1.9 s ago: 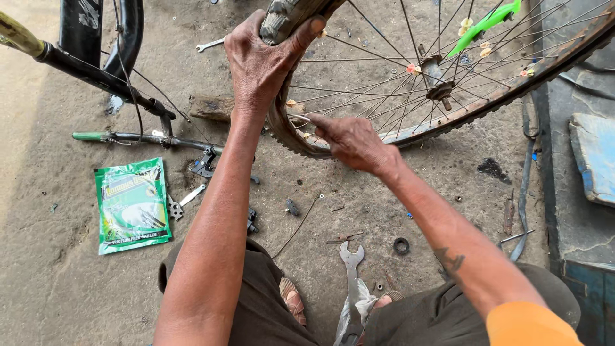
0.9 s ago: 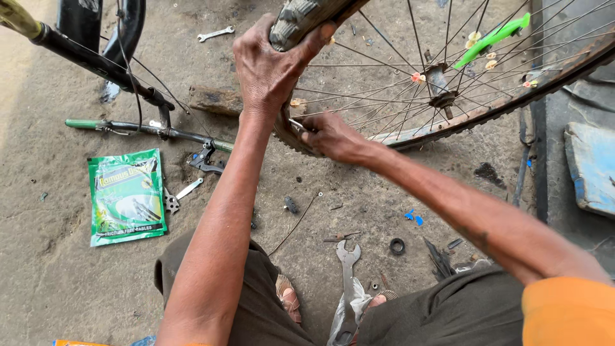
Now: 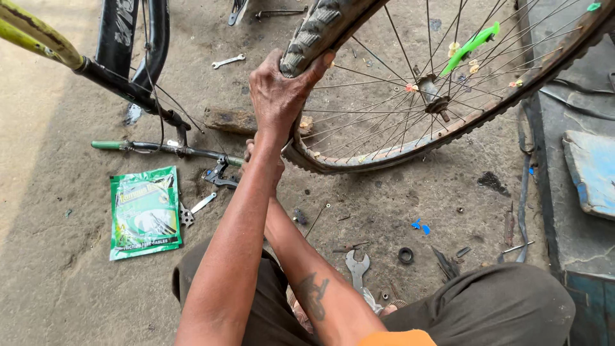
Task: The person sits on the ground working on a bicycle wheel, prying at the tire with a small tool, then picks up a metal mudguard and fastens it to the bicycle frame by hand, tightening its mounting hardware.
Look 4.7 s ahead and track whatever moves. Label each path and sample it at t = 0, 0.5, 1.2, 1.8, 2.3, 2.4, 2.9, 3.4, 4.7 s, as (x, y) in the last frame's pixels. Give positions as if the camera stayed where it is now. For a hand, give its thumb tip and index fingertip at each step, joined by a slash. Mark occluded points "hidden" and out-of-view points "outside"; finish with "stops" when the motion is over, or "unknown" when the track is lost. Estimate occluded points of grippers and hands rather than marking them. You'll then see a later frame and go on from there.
bicycle wheel with knobby tire: (430, 93) (442, 88) (451, 87) (448, 85) (445, 91) (446, 89) (450, 84) hidden (507, 93)
small metal tire lever: (284, 148) (313, 147) (343, 146) (333, 145) (317, 160) (314, 164) (306, 157) (342, 216) (415, 238)
left hand: (330, 60)/(304, 60) (337, 75)/(310, 76) (346, 69)/(316, 57) (352, 76)/(321, 56) (343, 72)/(313, 56) (343, 72)/(314, 55) (355, 65)/(322, 43) unknown
right hand: (259, 137)/(255, 132) (276, 169)/(277, 158) (354, 148)/(353, 147) (340, 146)/(334, 144) (316, 166)/(317, 153) (311, 166)/(314, 155) (286, 154)/(284, 152) (345, 225)/(342, 212) (414, 142)/(410, 129)

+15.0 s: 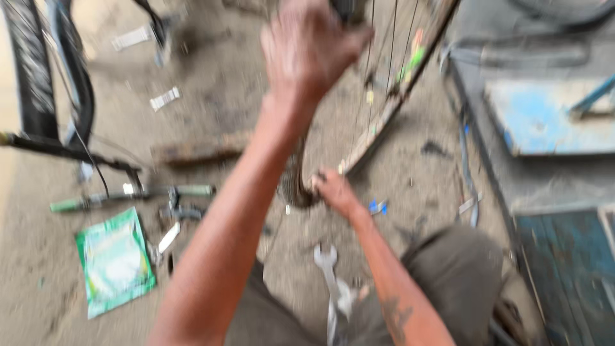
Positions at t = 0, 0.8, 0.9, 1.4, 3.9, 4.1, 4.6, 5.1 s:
bicycle wheel with knobby tire: (370, 82) (379, 65) (380, 66) (386, 68) (379, 77) (385, 80) stops
left hand: (363, 15)/outside (366, 12)/outside (366, 13)/outside (375, 8)/outside outside outside outside outside
right hand: (307, 172)/(314, 167) (341, 160)/(335, 156) (343, 158)/(338, 154) (350, 152)/(345, 147) (317, 170)/(312, 166) (318, 161)/(322, 165) (322, 164)/(320, 159) (315, 162)/(317, 169)

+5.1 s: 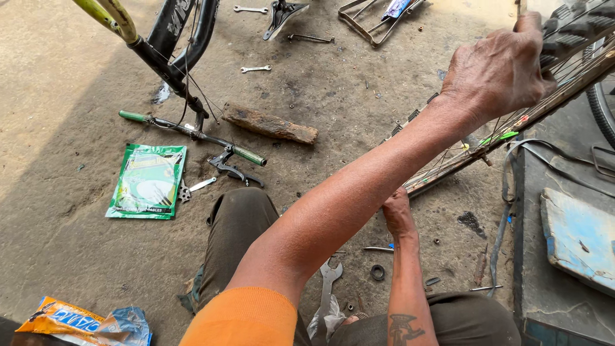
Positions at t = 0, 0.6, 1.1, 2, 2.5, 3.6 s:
bicycle wheel with knobby tire: (468, 142) (477, 138) (480, 138) (483, 138) (478, 139) (549, 169)
left hand: (553, 74)/(526, 12) (536, 80)/(511, 42) (536, 80)/(506, 40) (537, 78)/(509, 42) (518, 77)/(496, 39) (598, 53)/(585, 40)
right hand: (366, 184)/(364, 190) (360, 183)/(362, 184) (365, 182)/(361, 185) (364, 186)/(364, 180) (366, 189)/(362, 184) (442, 169)/(562, 154)

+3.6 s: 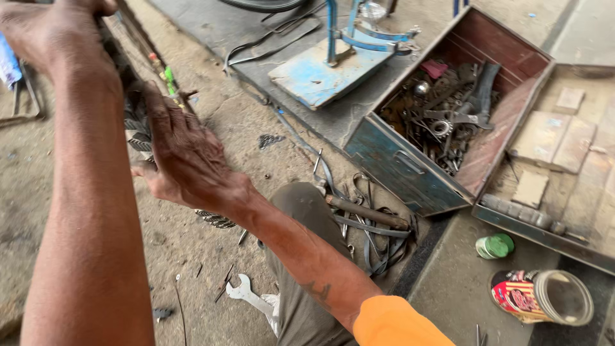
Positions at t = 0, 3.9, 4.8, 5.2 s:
bicycle wheel with knobby tire: (159, 101) (236, 182) stops

